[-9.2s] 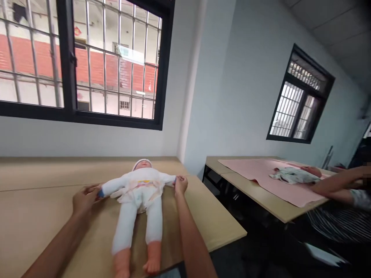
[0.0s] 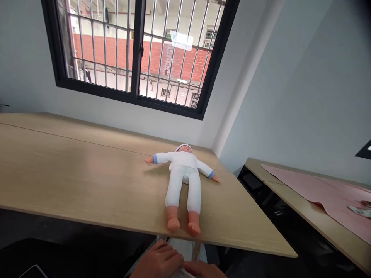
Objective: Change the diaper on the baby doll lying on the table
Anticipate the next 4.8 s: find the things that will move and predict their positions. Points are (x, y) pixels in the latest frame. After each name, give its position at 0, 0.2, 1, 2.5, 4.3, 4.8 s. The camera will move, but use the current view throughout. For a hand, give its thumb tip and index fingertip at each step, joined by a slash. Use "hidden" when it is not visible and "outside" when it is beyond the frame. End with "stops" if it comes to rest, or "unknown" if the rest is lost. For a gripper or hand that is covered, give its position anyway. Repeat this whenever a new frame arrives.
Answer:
baby doll in white outfit: (184, 171) (184, 171) (184, 168) (181, 157) (187, 170) (185, 170)
white diaper with orange print: (182, 273) (199, 254) (205, 236) (197, 217) hidden (192, 192)
left hand: (185, 277)/outside (184, 241)/(182, 225) (172, 190)/(190, 192) (170, 151)/(187, 156) (178, 199)/(193, 203) (169, 223)/(186, 221)

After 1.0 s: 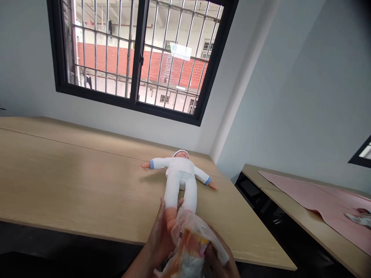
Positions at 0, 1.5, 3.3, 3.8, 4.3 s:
baby doll in white outfit: (180, 176) (177, 164) (183, 178) stops
white diaper with orange print: (192, 249) (189, 228) hidden (185, 202) (185, 202)
left hand: (167, 199)/(186, 201) (167, 158)/(183, 164) (174, 208)/(188, 212) (163, 234)/(182, 232) (172, 220)/(171, 217)
right hand: (209, 247)/(196, 223) (183, 271)/(175, 267) unknown

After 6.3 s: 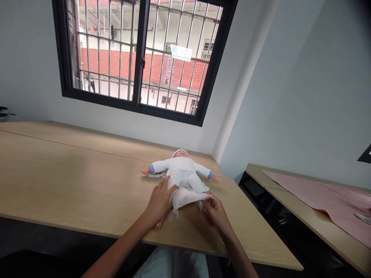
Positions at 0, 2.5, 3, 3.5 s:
white diaper with orange print: (187, 196) (189, 174) (192, 174) (187, 172)
left hand: (170, 203)/(179, 190) (171, 163)/(169, 169) (199, 186)/(203, 176) (203, 182)/(200, 181)

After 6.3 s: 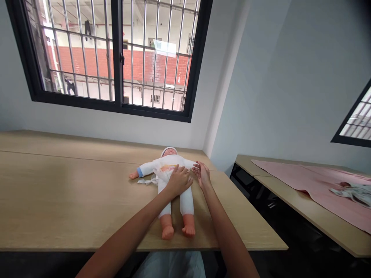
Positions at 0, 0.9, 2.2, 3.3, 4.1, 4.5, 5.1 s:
left hand: (193, 179)/(192, 179) (153, 167)/(157, 168) (148, 170)/(144, 172) (153, 174)/(149, 175) (159, 168)/(156, 170) (154, 168)/(153, 171) (154, 169)/(152, 172)
right hand: (198, 162)/(196, 163) (195, 168)/(194, 169) (195, 161)/(193, 164) (162, 176)/(162, 170) (161, 178)/(165, 167) (160, 178)/(159, 173) (160, 175)/(161, 173)

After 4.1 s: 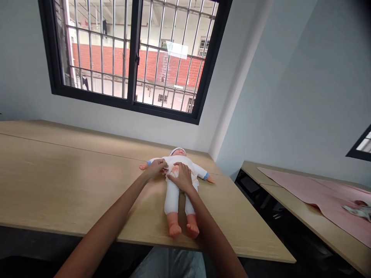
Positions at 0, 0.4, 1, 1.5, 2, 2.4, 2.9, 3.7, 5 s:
right hand: (169, 175)/(174, 165) (168, 176)/(168, 171) (169, 173)/(169, 171) (165, 175)/(171, 169) (165, 174)/(171, 169) (164, 175)/(166, 169) stops

